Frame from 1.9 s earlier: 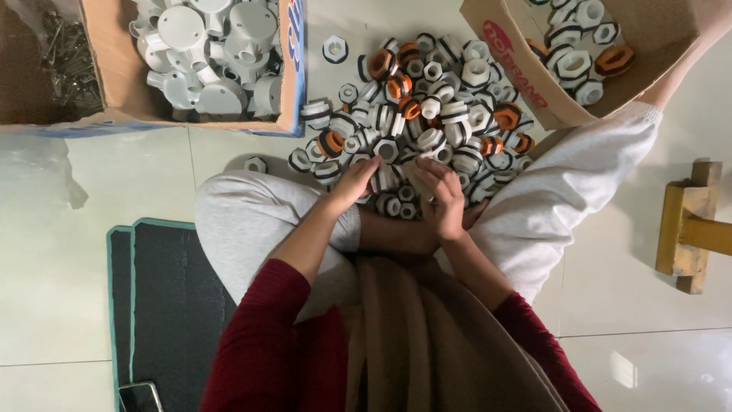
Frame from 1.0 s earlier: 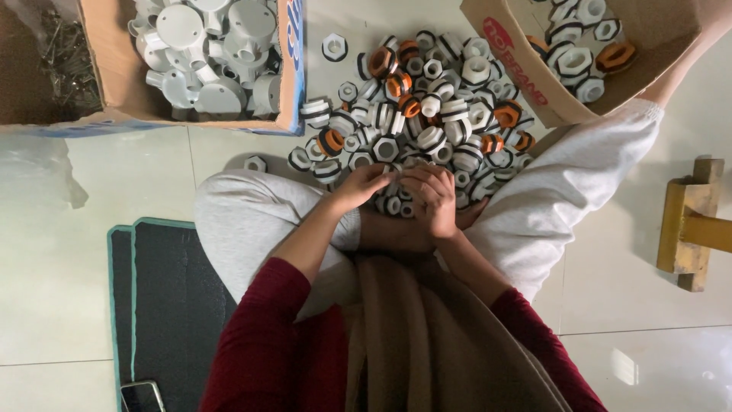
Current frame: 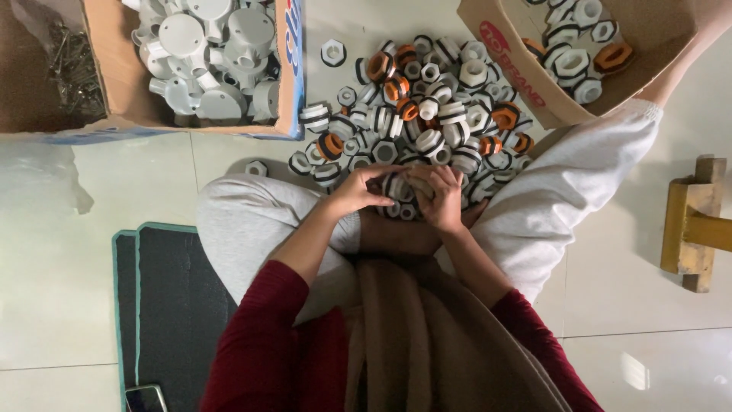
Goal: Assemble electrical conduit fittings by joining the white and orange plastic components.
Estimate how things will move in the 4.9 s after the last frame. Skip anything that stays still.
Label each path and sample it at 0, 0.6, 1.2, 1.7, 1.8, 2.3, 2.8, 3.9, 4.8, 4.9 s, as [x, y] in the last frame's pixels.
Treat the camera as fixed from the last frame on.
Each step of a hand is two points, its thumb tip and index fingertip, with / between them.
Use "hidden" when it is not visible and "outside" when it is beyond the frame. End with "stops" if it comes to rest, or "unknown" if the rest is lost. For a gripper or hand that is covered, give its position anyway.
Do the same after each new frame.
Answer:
white hex fitting with black gaskets: [396, 187] [390, 176] [382, 165] [389, 176] stops
left hand: [398, 203]/[404, 167] [393, 197]/[392, 156] [389, 181]/[382, 152] [394, 191]/[388, 168] [395, 187]/[388, 168] [395, 196]/[390, 176] [391, 178]/[386, 167] [385, 167]/[381, 176] [372, 159]/[390, 171] [373, 160]/[391, 172]
right hand: [421, 185]/[411, 178] [423, 189]/[411, 172] [408, 194]/[401, 182] [417, 180]/[409, 174] [413, 180]/[405, 177] [412, 182]/[404, 181] [404, 199]/[395, 192] [402, 198]/[392, 194] [416, 192]/[399, 187] [427, 186]/[405, 182]

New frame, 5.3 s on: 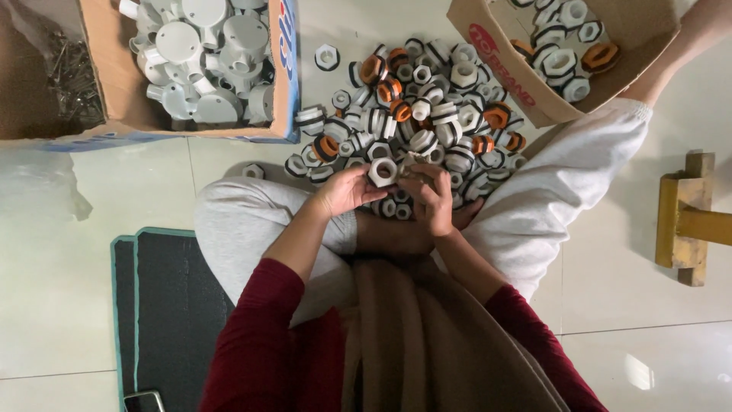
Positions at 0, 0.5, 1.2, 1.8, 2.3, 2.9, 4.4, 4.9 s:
small beige wiping cloth: [413, 174] [412, 174] [415, 172] [413, 183] [398, 187] [414, 180] [403, 180] [417, 180]
white hex fitting with black gaskets: [383, 173] [393, 195] [385, 177] [390, 182] [383, 191] [386, 180] stops
left hand: [369, 163]/[387, 170] [384, 183]/[395, 185] [391, 195]/[389, 165] [397, 200]/[392, 166] [380, 172]/[384, 188] [392, 192]/[386, 174] [385, 199]/[390, 167] [386, 199]/[387, 164]
right hand: [416, 184]/[399, 178] [417, 179]/[400, 177] [425, 173]/[404, 167] [411, 192]/[408, 171] [397, 210]/[398, 191] [429, 184]/[417, 168] [410, 186]/[396, 187] [423, 179]/[411, 170]

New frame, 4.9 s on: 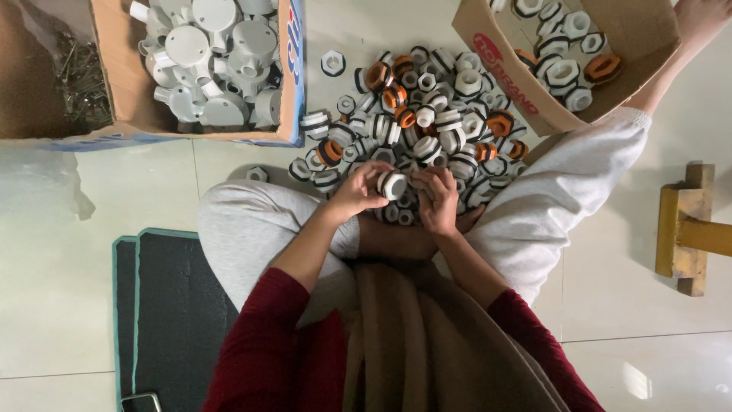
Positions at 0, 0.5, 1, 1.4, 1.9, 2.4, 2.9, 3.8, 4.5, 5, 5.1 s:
small beige wiping cloth: [420, 183] [412, 192] [423, 186] [468, 171] [564, 105] [540, 118] [445, 177] [426, 186] stops
white hex fitting with black gaskets: [391, 185] [382, 170] [374, 175] [408, 171] [502, 63] [526, 37] stops
white hex fitting with black gaskets: hidden hidden hidden hidden hidden hidden [387, 186] [388, 180] [398, 189] [406, 185] [400, 192]
left hand: [389, 202]/[389, 168] [385, 187]/[381, 153] [390, 192]/[386, 161] [457, 189]/[448, 151] [584, 67]/[568, 36] [495, 135]/[499, 103] [388, 230]/[393, 186] [381, 191]/[393, 178] [398, 200]/[409, 180] [407, 200]/[401, 172] [403, 200]/[403, 186]
right hand: [426, 183]/[414, 173] [413, 198]/[401, 185] [422, 199]/[408, 192] [463, 178]/[462, 159] [572, 109]/[582, 93] [544, 118]/[556, 113] [450, 178]/[456, 165] [424, 187]/[438, 173] [416, 193]/[412, 170] [420, 195]/[421, 171] [410, 200]/[412, 179]

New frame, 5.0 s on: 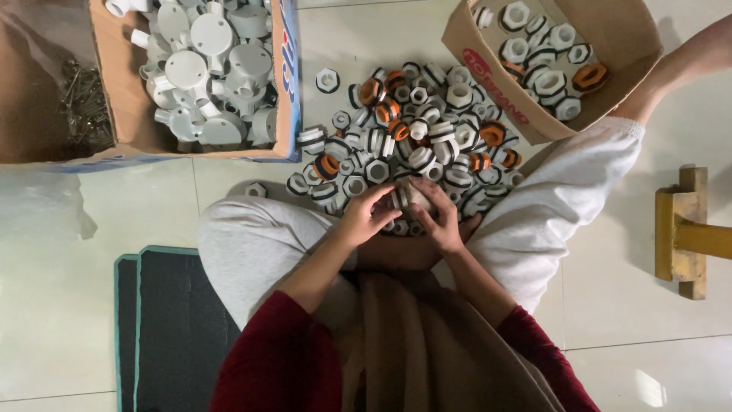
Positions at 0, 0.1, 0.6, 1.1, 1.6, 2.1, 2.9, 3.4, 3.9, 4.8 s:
small beige wiping cloth: [417, 198] [413, 199] [404, 202] [411, 199] [415, 196] [419, 194] [406, 198] [401, 203] [413, 199] [412, 196]
white hex fitting with black gaskets: [399, 196] [394, 203] [386, 199] [389, 205] [394, 211] [397, 213] [387, 200] [385, 207] [393, 205] [386, 198]
left hand: [401, 211]/[394, 183] [397, 210]/[397, 197] [395, 204]/[388, 192] [398, 219]/[391, 191] [402, 225]/[395, 194] [396, 226]/[400, 199] [385, 193]/[388, 189] [384, 191]/[388, 194] [393, 209]/[392, 190] [388, 213]/[386, 178]
right hand: [413, 205]/[413, 182] [404, 211]/[405, 190] [395, 211]/[393, 186] [400, 207]/[406, 188] [410, 197]/[412, 184] [409, 195]/[414, 182] [399, 204]/[407, 182] [398, 215]/[385, 201] [411, 203]/[402, 185] [407, 201]/[402, 182]

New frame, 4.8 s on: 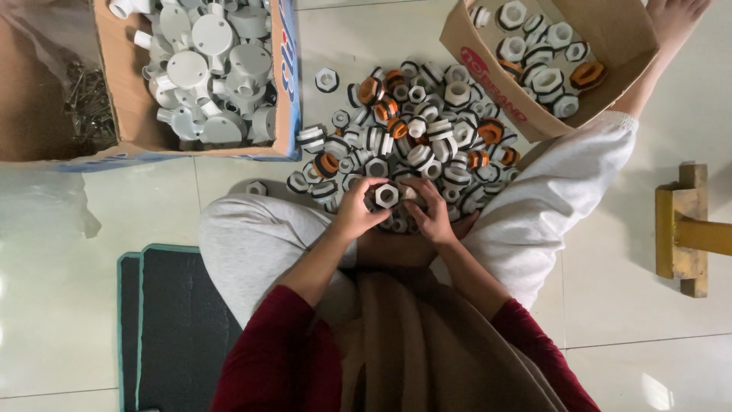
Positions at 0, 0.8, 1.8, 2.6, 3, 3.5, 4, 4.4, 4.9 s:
left hand: [388, 210]/[386, 176] [388, 212]/[396, 183] [384, 184]/[389, 200] [393, 204]/[392, 180] [397, 203]/[396, 183] [386, 197]/[386, 168] [375, 184]/[383, 201] [367, 173]/[371, 191] [381, 187]/[387, 196]
right hand: [407, 199]/[401, 180] [413, 196]/[406, 181] [409, 207]/[390, 204] [404, 206]/[398, 192] [405, 202]/[407, 190] [405, 203]/[407, 190] [399, 204]/[396, 202] [401, 203]/[406, 189] [402, 205]/[400, 196]

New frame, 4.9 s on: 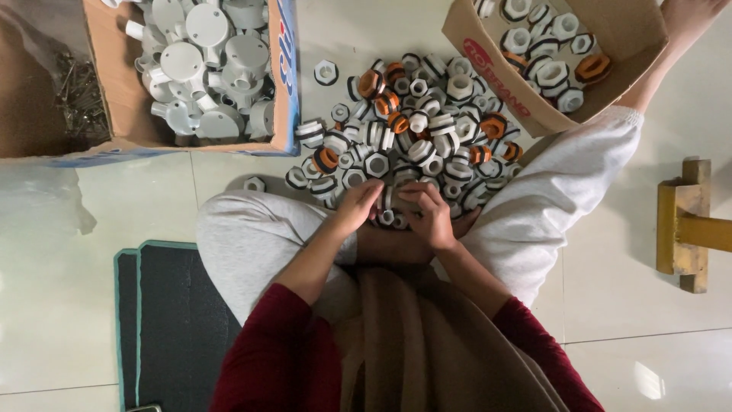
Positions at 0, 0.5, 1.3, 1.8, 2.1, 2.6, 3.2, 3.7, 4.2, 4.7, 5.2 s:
small beige wiping cloth: [405, 195] [398, 193] [405, 198] [412, 195] [411, 199] [492, 148] [566, 102] [493, 131] [407, 206] [406, 199] [400, 199]
white hex fitting with black gaskets: [387, 197] [366, 198] [366, 181] [385, 187] [382, 195] [469, 136] [592, 55] hidden hidden hidden hidden
left hand: [380, 184]/[386, 193] [364, 172]/[378, 209] [380, 186]/[367, 165] [391, 203]/[388, 171] [382, 184]/[387, 175] [466, 152]/[469, 119] [572, 74]/[586, 39] [472, 152]/[482, 116] [360, 228]/[366, 217] [382, 220]/[382, 203] [381, 206]/[383, 185]
right hand: [402, 202]/[400, 193] [400, 210]/[400, 201] [416, 195]/[415, 183] [405, 196]/[410, 181] [399, 205]/[399, 197] [479, 158]/[495, 129] [579, 106]/[583, 85] [493, 137]/[502, 116] [413, 209]/[414, 196] [403, 206]/[410, 182] [414, 196]/[407, 181]

